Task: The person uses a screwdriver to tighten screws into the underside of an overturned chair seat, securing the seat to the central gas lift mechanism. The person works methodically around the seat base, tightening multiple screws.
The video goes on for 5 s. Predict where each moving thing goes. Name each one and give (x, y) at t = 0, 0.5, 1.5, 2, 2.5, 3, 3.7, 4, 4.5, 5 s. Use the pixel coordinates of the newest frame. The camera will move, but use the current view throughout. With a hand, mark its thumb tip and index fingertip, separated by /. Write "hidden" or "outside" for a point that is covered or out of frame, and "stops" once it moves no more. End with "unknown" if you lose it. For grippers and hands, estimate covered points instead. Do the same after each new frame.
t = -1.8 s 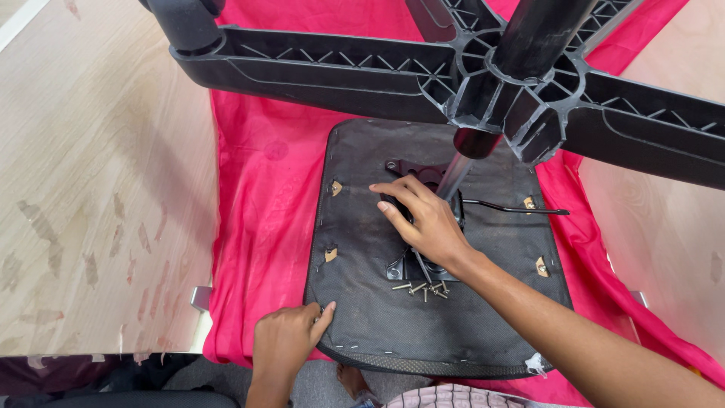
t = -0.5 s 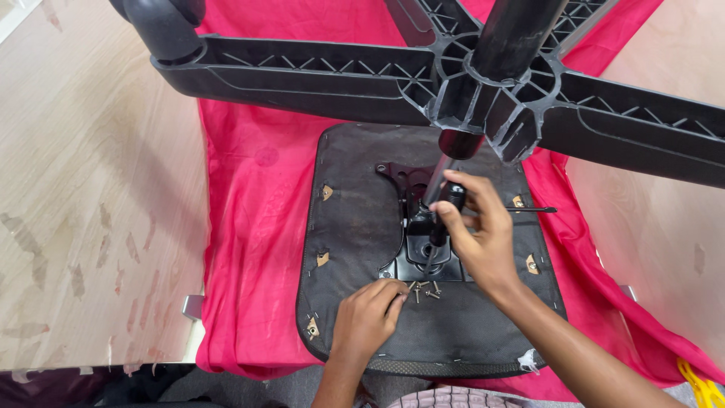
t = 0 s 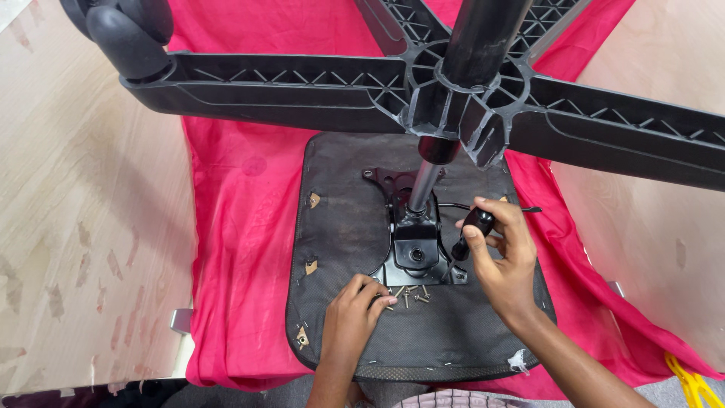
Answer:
black-handled screwdriver: (469, 236) (467, 241) (551, 183) (545, 186) (536, 179) (538, 179) (536, 172) stops
left hand: (396, 299)/(384, 294) (397, 295)/(375, 260) (398, 280)/(377, 251) (394, 278)/(378, 252) stops
right hand: (467, 230)/(478, 204) (456, 247)/(465, 218) (578, 164)/(615, 151) (564, 163)/(588, 154) (542, 155)/(569, 152) (545, 154)/(567, 156) (548, 155)/(554, 154) (543, 155)/(549, 154) (555, 150)/(566, 144) (552, 153)/(568, 144)

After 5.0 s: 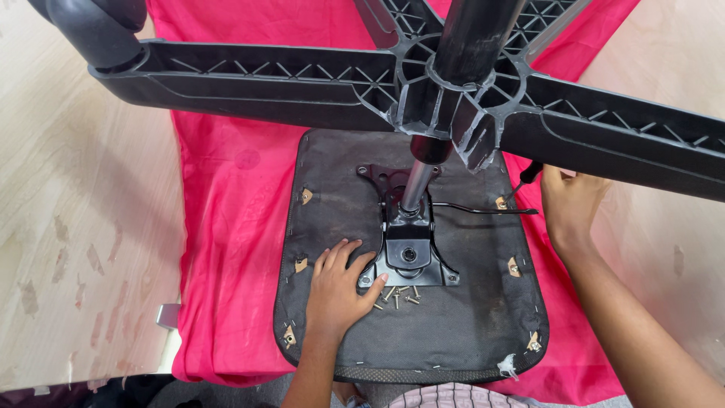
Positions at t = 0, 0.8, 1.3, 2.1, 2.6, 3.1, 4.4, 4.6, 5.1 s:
right hand: (549, 153)/(566, 143) (541, 148)/(557, 140) (544, 150)/(553, 147) (538, 150)/(548, 148) (542, 150)/(560, 146) (559, 153)/(568, 150) (546, 154)/(552, 152) (550, 150)/(553, 164) (560, 152)/(568, 156)

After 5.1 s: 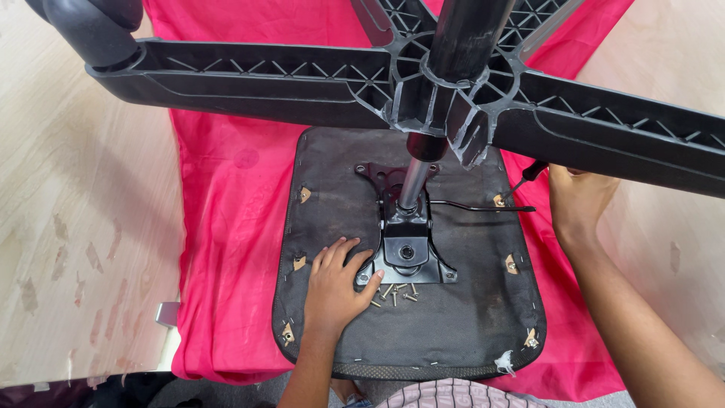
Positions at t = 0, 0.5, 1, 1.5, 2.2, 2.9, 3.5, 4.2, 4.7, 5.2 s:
right hand: (556, 149)/(564, 153) (549, 146)/(553, 145) (553, 148)/(552, 152) (544, 147)/(547, 146) (551, 149)/(556, 148) (541, 149)/(555, 146) (550, 150)/(551, 159) (547, 149)/(559, 155) (548, 146)/(558, 150) (553, 149)/(554, 157)

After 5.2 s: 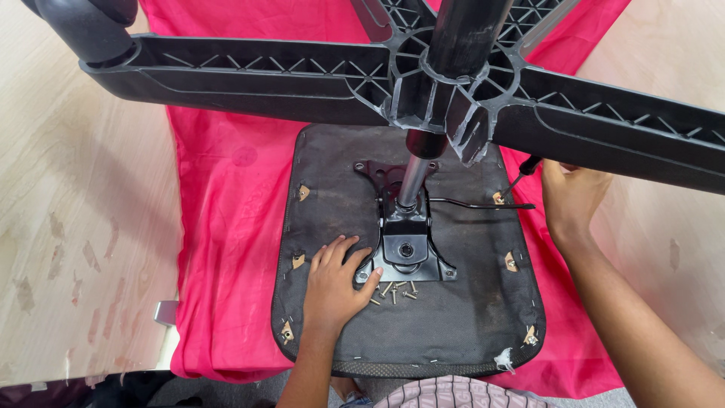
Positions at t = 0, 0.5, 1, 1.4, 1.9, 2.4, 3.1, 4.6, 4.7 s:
right hand: (553, 147)/(555, 155) (557, 148)/(555, 163) (557, 148)/(554, 154) (560, 147)/(557, 150) (561, 154)/(560, 147) (555, 147)/(555, 145) (557, 150)/(565, 146) (552, 146)/(555, 139) (552, 149)/(557, 140)

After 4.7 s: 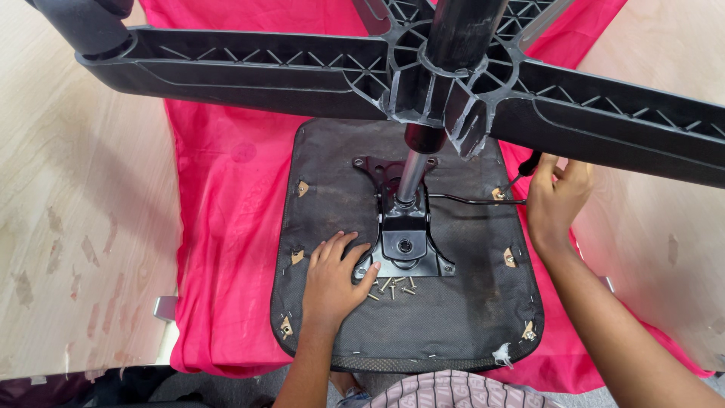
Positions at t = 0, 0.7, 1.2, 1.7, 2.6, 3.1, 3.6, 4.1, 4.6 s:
black-handled screwdriver: (528, 165) (527, 160) (510, 173) (517, 166) (521, 169) (532, 172) (538, 166) (530, 168) (526, 168)
left hand: (376, 264)/(366, 245) (390, 243)/(368, 216) stops
right hand: (552, 145)/(556, 135) (516, 154)/(532, 137) (498, 169)/(508, 156) (521, 154)/(527, 143) (526, 156)/(538, 138) (559, 155)/(562, 146) (566, 145)/(568, 142) (551, 144)/(564, 137) (542, 143)/(554, 137)

